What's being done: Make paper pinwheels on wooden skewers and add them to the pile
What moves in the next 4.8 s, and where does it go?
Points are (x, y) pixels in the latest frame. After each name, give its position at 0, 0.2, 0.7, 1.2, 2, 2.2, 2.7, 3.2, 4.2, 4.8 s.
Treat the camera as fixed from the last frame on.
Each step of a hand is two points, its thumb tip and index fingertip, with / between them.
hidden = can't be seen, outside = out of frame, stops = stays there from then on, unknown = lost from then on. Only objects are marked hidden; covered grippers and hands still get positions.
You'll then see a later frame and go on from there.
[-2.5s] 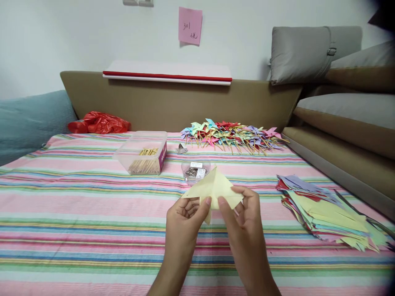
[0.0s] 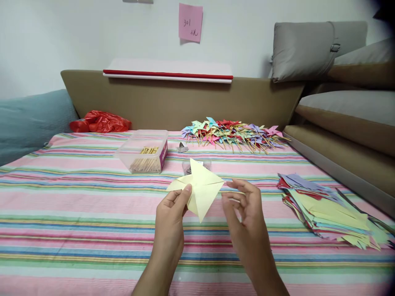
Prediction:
yellow paper pinwheel: (197, 188) (196, 189) (206, 191) (212, 194) (214, 194) (214, 193) (217, 204) (220, 216) (213, 195) (212, 195)
left hand: (192, 185)/(194, 191) (191, 185)/(193, 191) (203, 191)/(202, 198) (211, 194)/(209, 202) (216, 197)/(214, 196) (214, 197)/(211, 204) (215, 202)/(210, 210) (219, 213)/(212, 222) (211, 196)/(211, 203) (213, 197)/(211, 207)
right hand: (226, 196)/(228, 183) (213, 211)/(204, 205) (215, 204)/(209, 204) (220, 199)/(217, 200) (219, 199)/(218, 202) (217, 200)/(217, 202) (228, 202)/(222, 199) (219, 211)/(216, 216) (217, 197)/(218, 191) (216, 198)/(217, 191)

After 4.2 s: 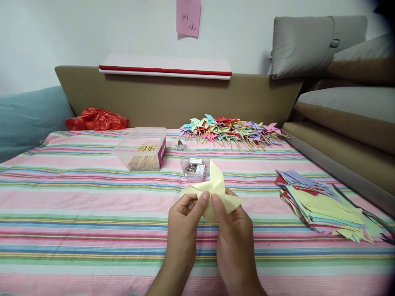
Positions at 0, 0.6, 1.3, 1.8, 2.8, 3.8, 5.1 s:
yellow paper pinwheel: (211, 192) (210, 192) (194, 187) (195, 189) (209, 190) stops
left hand: (209, 193)/(209, 200) (211, 194)/(209, 204) (191, 184)/(195, 185) (192, 185)/(196, 192) (210, 192)/(210, 202) stops
right hand: (215, 193)/(216, 188) (214, 194)/(215, 188) (222, 195)/(224, 180) (212, 207)/(205, 213) (214, 198)/(214, 199) (218, 194)/(215, 196) (218, 195)/(225, 182)

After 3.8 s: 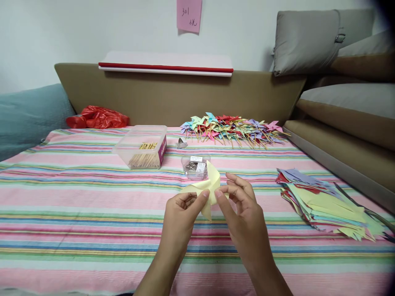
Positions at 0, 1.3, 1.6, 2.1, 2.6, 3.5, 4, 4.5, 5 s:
yellow paper pinwheel: (209, 187) (211, 189) (213, 193) (208, 196) (199, 185) (104, 177) (88, 183) (78, 186) (83, 184)
left hand: (211, 191)/(212, 198) (212, 192)/(212, 200) (214, 196)/(212, 205) (208, 197)/(202, 209) (198, 188)/(183, 205) (98, 177)/(103, 180) (81, 184)/(94, 186) (67, 187)/(84, 187) (75, 183)/(89, 184)
right hand: (219, 192)/(216, 194) (218, 193)/(226, 180) (218, 197)/(215, 199) (211, 201)/(205, 198) (198, 189)/(194, 188) (189, 168)/(190, 169) (183, 172)/(185, 169) (185, 171)/(187, 168) unknown

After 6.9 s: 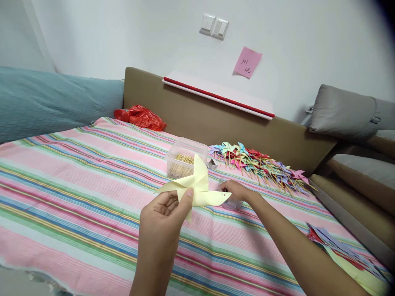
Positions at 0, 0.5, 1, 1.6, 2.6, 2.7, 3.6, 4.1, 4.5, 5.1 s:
yellow paper pinwheel: (194, 188) (206, 188) (253, 210) (266, 214) (271, 212) (271, 212) (272, 216) (269, 217) stops
metal thumbtack: hidden (242, 188) (277, 218) (270, 221) (271, 218) (273, 218) hidden hidden hidden hidden
left hand: (197, 188)/(195, 188) (209, 189)/(205, 190) (257, 209)/(251, 214) (268, 217)/(261, 229) (271, 220)/(273, 222) (271, 220)/(273, 221) (266, 220)/(263, 226) (265, 222)/(261, 228) (264, 221)/(262, 222) (261, 222)/(270, 220)
right hand: (217, 196)/(216, 192) (241, 187)/(243, 190) (283, 217)/(278, 222) (276, 221)/(272, 225) (276, 217)/(275, 220) (277, 217)/(278, 217) (279, 219)/(273, 216) (275, 220)/(269, 220) stops

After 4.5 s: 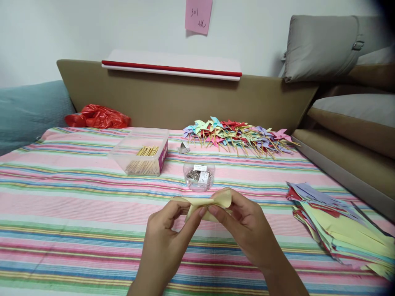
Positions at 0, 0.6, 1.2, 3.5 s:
yellow paper pinwheel: (207, 203) (206, 206) (206, 223) (201, 198)
left hand: (201, 209)/(202, 210) (198, 211)/(206, 207) (195, 219)/(209, 216) (202, 199)/(202, 196)
right hand: (212, 206)/(208, 207) (212, 206)/(209, 207) (213, 215)/(212, 214) (239, 195)/(235, 183)

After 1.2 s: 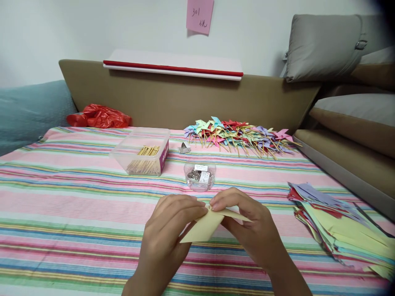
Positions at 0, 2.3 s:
yellow paper pinwheel: (208, 223) (202, 198)
left hand: (197, 219)/(211, 215) (203, 199)/(203, 195)
right hand: (215, 215)/(214, 213) (241, 195)/(236, 183)

